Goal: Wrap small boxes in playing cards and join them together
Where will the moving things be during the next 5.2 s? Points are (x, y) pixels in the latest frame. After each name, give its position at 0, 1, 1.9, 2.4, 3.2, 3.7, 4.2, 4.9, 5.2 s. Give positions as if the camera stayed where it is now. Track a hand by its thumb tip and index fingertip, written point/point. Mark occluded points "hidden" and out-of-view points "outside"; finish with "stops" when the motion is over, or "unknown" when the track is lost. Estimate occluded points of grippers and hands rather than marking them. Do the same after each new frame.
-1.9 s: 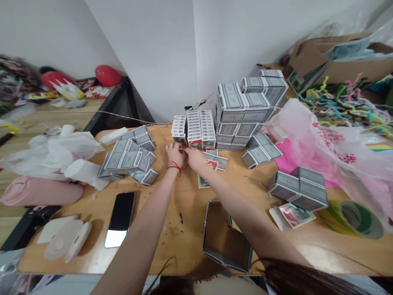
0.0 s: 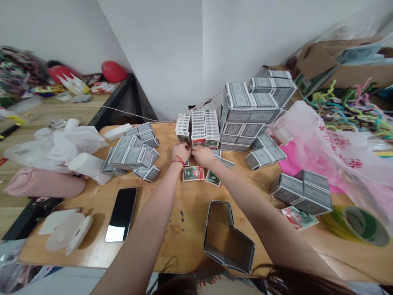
red and green playing card box: (189, 154) (176, 169) (224, 174) (225, 173) (236, 170) stops
heart-shaped playing card frame: (226, 238) (226, 238) (226, 238) (226, 238) (226, 238) (226, 238) (226, 238) (228, 242) (216, 220)
clear plastic wrapper: hidden (174, 156) (168, 136) (170, 138) (168, 143) stops
left hand: (189, 148)/(189, 149) (159, 151)/(165, 159) (183, 144)/(178, 142) (176, 142)/(178, 140) (179, 164)/(177, 153) (195, 181)/(187, 166) (202, 177)/(192, 164) (217, 209)/(237, 208) (200, 197)/(211, 188)
right hand: (195, 156)/(195, 157) (188, 163)/(184, 161) (229, 176)/(231, 180) (231, 176)/(233, 180) (243, 177)/(242, 179) (244, 180)/(251, 172) (215, 186)/(219, 168) (242, 183)/(239, 179) (245, 184)/(242, 179)

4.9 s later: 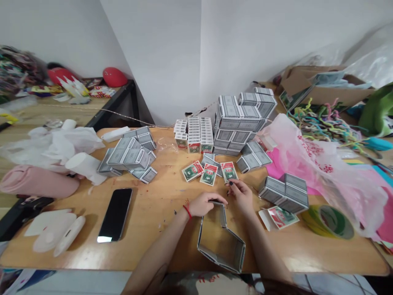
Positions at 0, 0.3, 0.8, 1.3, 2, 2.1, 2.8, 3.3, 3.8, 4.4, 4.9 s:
red and green playing card box: (192, 171) (192, 171) (192, 171) (195, 172) (201, 180) (201, 181) (203, 181) (203, 181) (201, 181) (233, 187) (235, 187)
red and green playing card box: (229, 171) (229, 171) (229, 171) (229, 171) (229, 171) (229, 171) (229, 171) (229, 171) (229, 171) (229, 171) (222, 160)
heart-shaped playing card frame: (219, 238) (208, 217) (206, 223) stops
small dark craft knife: (229, 184) (231, 184) (231, 184) (214, 182) hidden hidden hidden hidden hidden hidden hidden
left hand: (210, 208)/(227, 207) (194, 197)/(204, 189) (184, 185)/(185, 180) (197, 178)/(194, 168) (200, 182)/(201, 177) (201, 183)/(202, 177) (202, 182)/(204, 178) (203, 183)/(204, 178) (204, 186)/(205, 178) (227, 176)/(230, 166) (221, 172)/(221, 150)
right hand: (233, 184)/(230, 181) (235, 185)/(233, 181) (234, 185)/(230, 184) (217, 182)/(215, 175) (211, 183)/(208, 176) (211, 183)/(208, 177) (211, 181)/(209, 178) (212, 183)/(210, 178) (211, 183)/(211, 181) (241, 189)/(240, 182) (242, 189)/(242, 183)

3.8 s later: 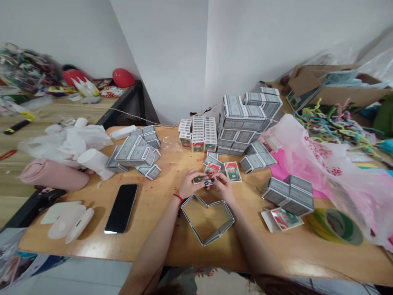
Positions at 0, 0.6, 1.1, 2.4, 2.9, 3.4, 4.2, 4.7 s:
red and green playing card box: (203, 179) (236, 186) (238, 186) (234, 185) (232, 186) (213, 169) (206, 173) (207, 172)
red and green playing card box: (212, 170) (212, 170) (212, 170) (183, 156) (179, 152) stops
red and green playing card box: (233, 171) (232, 170) (225, 159) (182, 153) (172, 153) stops
left hand: (206, 184)/(207, 177) (230, 175)/(232, 165) (224, 171)/(225, 149) (186, 164)/(191, 147) (180, 161)/(184, 156) (203, 178)/(202, 160) (202, 176)/(200, 166) (202, 177)/(200, 166)
right hand: (214, 181)/(214, 179) (243, 188)/(243, 182) (244, 188)/(245, 183) (241, 186)/(242, 181) (239, 185)/(239, 182) (222, 174)/(221, 170) (214, 180)/(214, 175) (215, 178)/(214, 178)

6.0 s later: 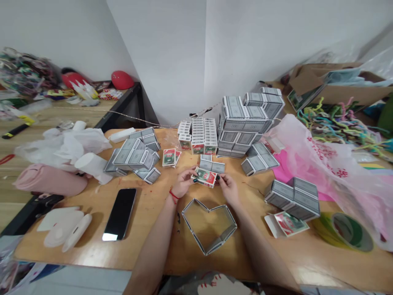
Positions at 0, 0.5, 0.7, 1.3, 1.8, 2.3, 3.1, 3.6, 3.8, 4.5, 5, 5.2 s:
red and green playing card box: (205, 176) (202, 172) (202, 171) (202, 171) (204, 171) (205, 170) (202, 172) (203, 172) (202, 174) (207, 183) (207, 186) (207, 186)
small dark craft knife: (219, 177) (215, 181) (214, 181) (214, 182) (217, 181) (217, 179) (215, 179) (216, 175) (228, 174) (225, 178) stops
left hand: (197, 181)/(196, 176) (196, 179)/(193, 174) (196, 178)/(193, 173) (197, 178)/(194, 174) (199, 180)/(196, 175) (201, 180)/(199, 174) (202, 176)/(201, 169) (202, 176)/(200, 168) (202, 180)/(200, 170) (200, 180)/(203, 173) (223, 178)/(229, 179) (224, 172)/(225, 175)
right hand: (219, 178)/(217, 178) (215, 181)/(211, 178) (214, 182)/(210, 180) (214, 184)/(209, 181) (218, 182)/(213, 180) (219, 182)/(215, 176) (217, 187)/(211, 175) (218, 187)/(214, 173) (227, 180)/(228, 166) (229, 182)/(222, 180) (224, 190)/(216, 190) (230, 187)/(222, 182)

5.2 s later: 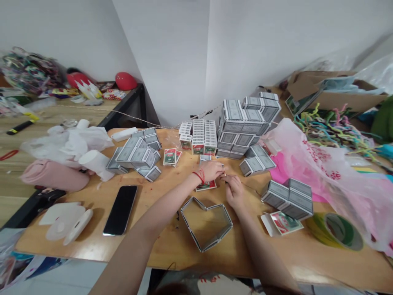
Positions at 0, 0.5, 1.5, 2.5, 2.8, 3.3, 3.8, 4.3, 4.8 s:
small dark craft knife: (225, 179) (226, 179) (219, 180) stops
left hand: (222, 172)/(223, 175) (171, 149)/(174, 141) (205, 187)/(208, 172) (205, 187)/(210, 173) stops
right hand: (228, 186)/(220, 181) (228, 182)/(223, 177) (219, 181)/(214, 176) stops

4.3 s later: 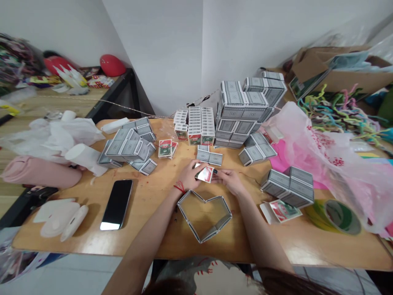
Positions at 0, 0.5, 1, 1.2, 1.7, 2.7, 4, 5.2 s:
small dark craft knife: (215, 173) (215, 173) (214, 173) (214, 174) (213, 175) (214, 167) (228, 167) (216, 155)
right hand: (217, 173)/(212, 174) (217, 173)/(211, 174) (216, 174)/(212, 174) (215, 176)/(211, 174) (212, 176)/(208, 174) (211, 168)/(208, 165) (228, 167)/(221, 172) (215, 155)/(213, 158)

